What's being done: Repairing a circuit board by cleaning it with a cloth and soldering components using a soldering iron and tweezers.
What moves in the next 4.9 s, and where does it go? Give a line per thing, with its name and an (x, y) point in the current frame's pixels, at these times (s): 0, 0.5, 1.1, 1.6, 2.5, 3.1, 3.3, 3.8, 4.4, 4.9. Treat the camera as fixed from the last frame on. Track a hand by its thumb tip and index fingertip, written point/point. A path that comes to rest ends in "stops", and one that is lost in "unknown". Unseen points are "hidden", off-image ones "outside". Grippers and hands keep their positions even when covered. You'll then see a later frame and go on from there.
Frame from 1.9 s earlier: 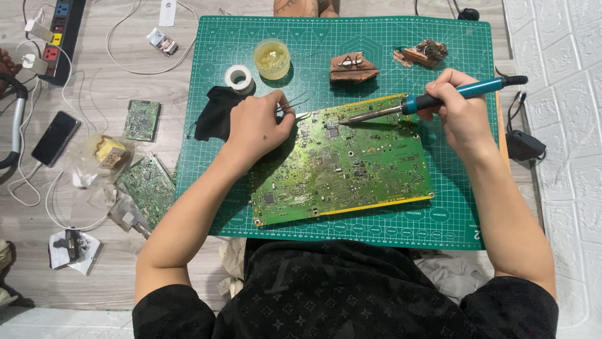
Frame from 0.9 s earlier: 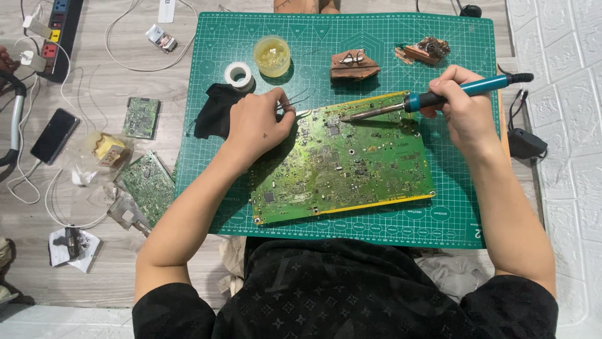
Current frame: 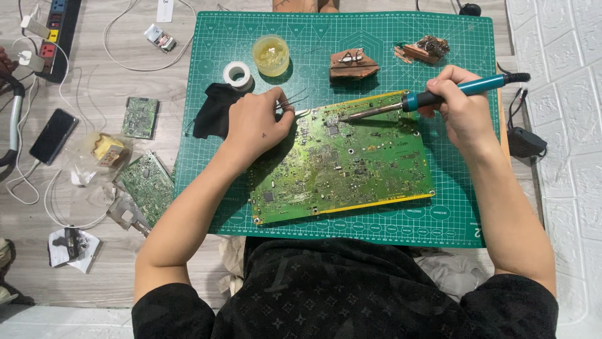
teal and black soldering iron: (422, 99) (422, 100) (423, 98) (424, 98) (429, 97) (432, 97) (431, 97) (435, 94) (435, 93) (424, 99)
right hand: (435, 82)/(436, 91) (432, 82)/(436, 93) (434, 80)/(438, 90) (436, 81)/(439, 91) (441, 79)/(444, 89) (446, 80)/(445, 89) (445, 78)/(446, 87) (452, 69)/(449, 80) (453, 67)/(450, 80) (438, 81)/(436, 87)

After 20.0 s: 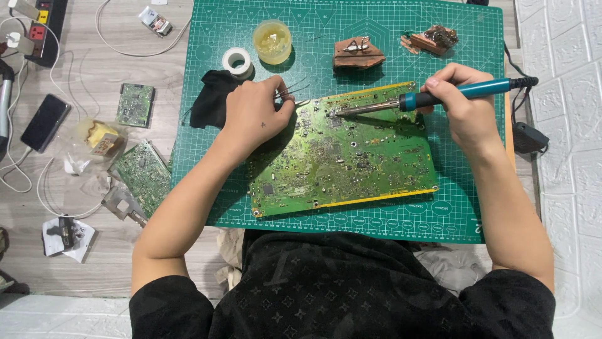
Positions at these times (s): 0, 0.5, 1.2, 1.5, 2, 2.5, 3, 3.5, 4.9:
right hand: (431, 82)/(430, 87) (429, 83)/(427, 89) (433, 81)/(432, 87) (431, 82)/(430, 87) (429, 81)/(428, 87) (429, 82)/(427, 88) (427, 83)/(427, 89) (435, 78)/(432, 85) (421, 74)/(420, 86)

